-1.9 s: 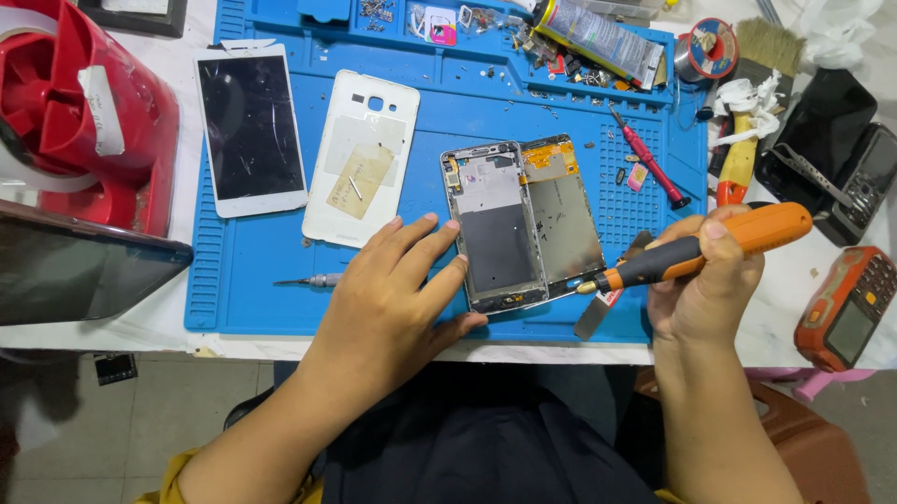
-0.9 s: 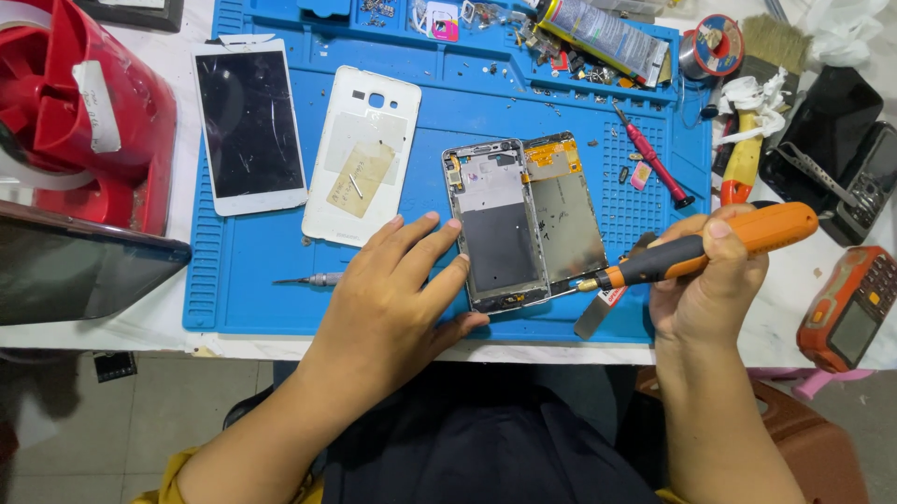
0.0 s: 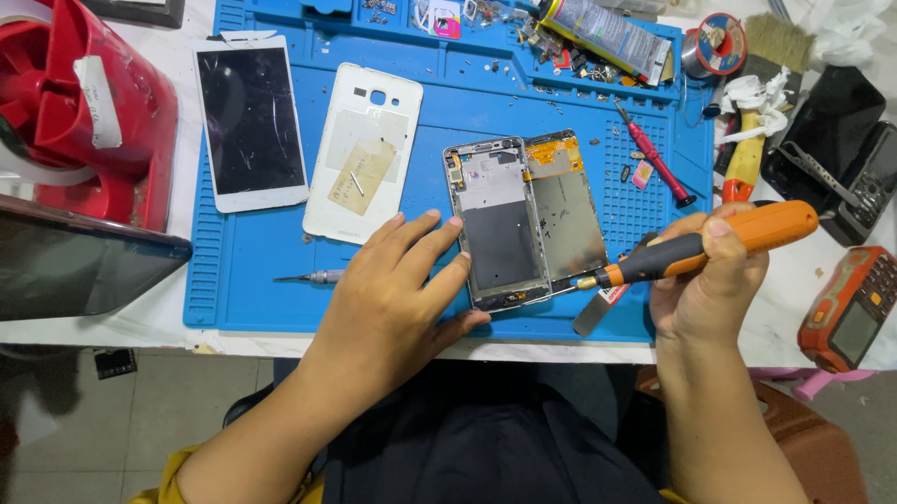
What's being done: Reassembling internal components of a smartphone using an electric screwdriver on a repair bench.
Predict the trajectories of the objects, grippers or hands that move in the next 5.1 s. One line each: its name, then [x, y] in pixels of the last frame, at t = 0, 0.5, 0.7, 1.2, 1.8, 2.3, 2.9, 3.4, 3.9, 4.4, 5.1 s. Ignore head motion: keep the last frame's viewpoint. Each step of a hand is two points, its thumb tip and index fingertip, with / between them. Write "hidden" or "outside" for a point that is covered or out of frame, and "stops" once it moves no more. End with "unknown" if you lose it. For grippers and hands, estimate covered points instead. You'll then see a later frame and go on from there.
orange and grey electric screwdriver: [695, 251] [696, 250] [701, 249] [697, 250] [735, 255] [720, 247] [717, 247] [696, 296] [567, 394] [560, 392] [561, 383]
left hand: [487, 311]/[461, 265] [486, 311]/[461, 265] [486, 310]/[461, 266] [487, 310]/[461, 266] [485, 310]/[461, 266] [485, 312]/[460, 267] [485, 312]/[460, 267] [471, 307]/[481, 295] [489, 333]/[512, 316] [479, 328]/[504, 314] [478, 325]/[501, 310]
right hand: [709, 223]/[713, 221] [710, 224]/[712, 222] [717, 223]/[715, 223] [712, 222]/[712, 223] [762, 231]/[746, 238] [741, 219]/[736, 225] [738, 220]/[733, 225] [680, 326]/[748, 313] [556, 433]/[583, 443] [550, 432]/[576, 440] [549, 428]/[580, 425]

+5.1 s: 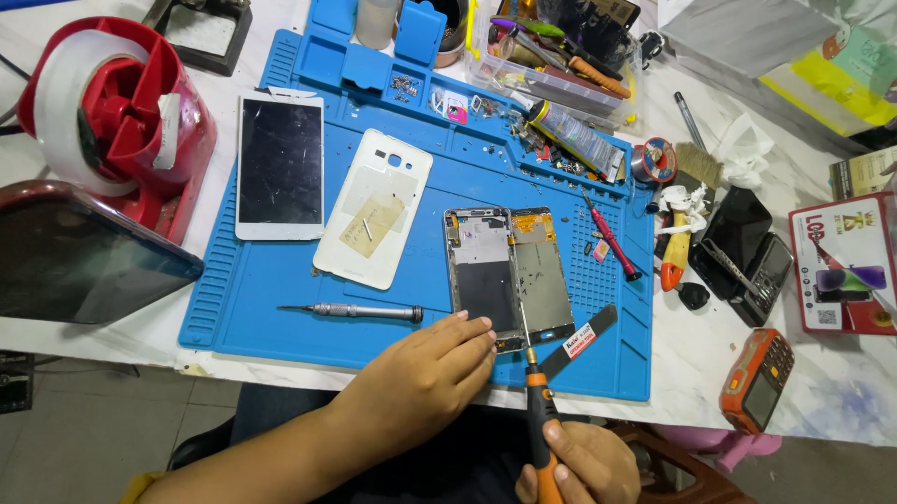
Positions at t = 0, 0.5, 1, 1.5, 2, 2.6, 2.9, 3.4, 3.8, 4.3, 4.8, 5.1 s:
orange and grey electric screwdriver: [542, 424] [543, 423] [544, 425] [542, 424] [543, 422] [559, 422] [709, 404] [569, 171] [547, 172] [541, 173] [547, 170] [552, 169]
right hand: [529, 468]/[561, 461] [529, 467]/[563, 460] [530, 467]/[564, 461] [529, 467]/[562, 462] [528, 463]/[562, 456] [545, 464]/[585, 462] [743, 409]/[792, 395] [532, 152]/[588, 104] [505, 165]/[555, 114] [500, 170]/[549, 113] [506, 166]/[556, 116] [510, 164]/[562, 114]

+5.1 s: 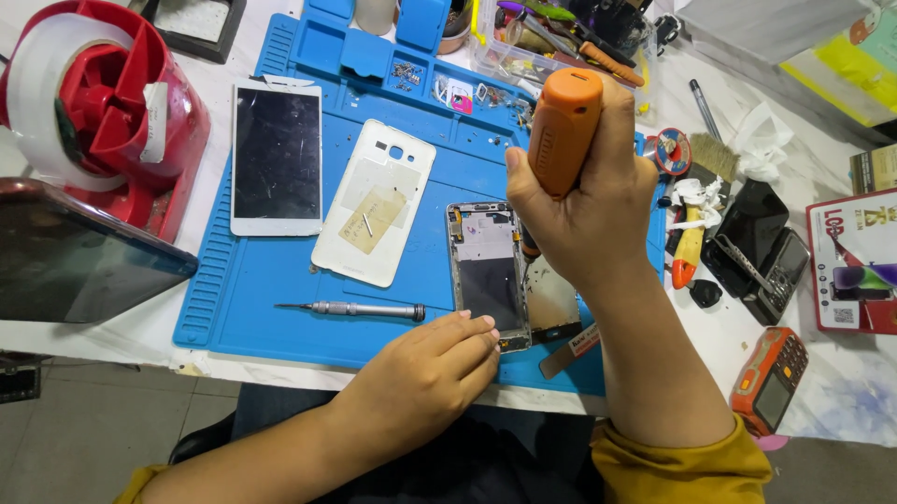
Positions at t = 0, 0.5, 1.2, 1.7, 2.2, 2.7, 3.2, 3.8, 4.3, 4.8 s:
orange and grey electric screwdriver: [556, 158] [564, 155] [567, 154] [571, 157] [573, 157] [568, 160] [572, 158] [552, 158] [546, 137] [583, 160]
right hand: [511, 153]/[568, 99] [522, 150]/[577, 93] [526, 148]/[584, 84] [528, 150]/[589, 84] [530, 152]/[587, 94] [528, 154]/[588, 96] [529, 152]/[592, 94] [513, 155]/[569, 100] [512, 131]/[551, 75] [544, 143]/[598, 98]

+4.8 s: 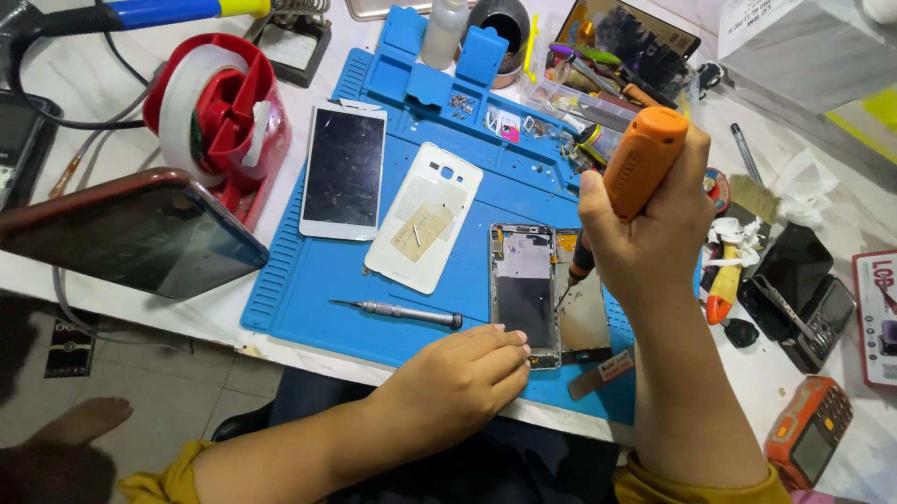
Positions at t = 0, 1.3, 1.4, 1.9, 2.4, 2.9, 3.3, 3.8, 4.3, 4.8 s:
orange and grey electric screwdriver: [624, 190] [614, 187] [616, 192] [618, 198] [612, 198] [599, 187] [621, 173] [624, 170] [626, 173] [623, 184]
right hand: [588, 173]/[641, 136] [579, 180]/[633, 139] [579, 183]/[636, 143] [579, 186]/[638, 151] [572, 189]/[633, 152] [562, 183]/[617, 141] [589, 160]/[634, 110] [596, 152]/[635, 119] [603, 151]/[635, 118] [592, 168]/[638, 129]

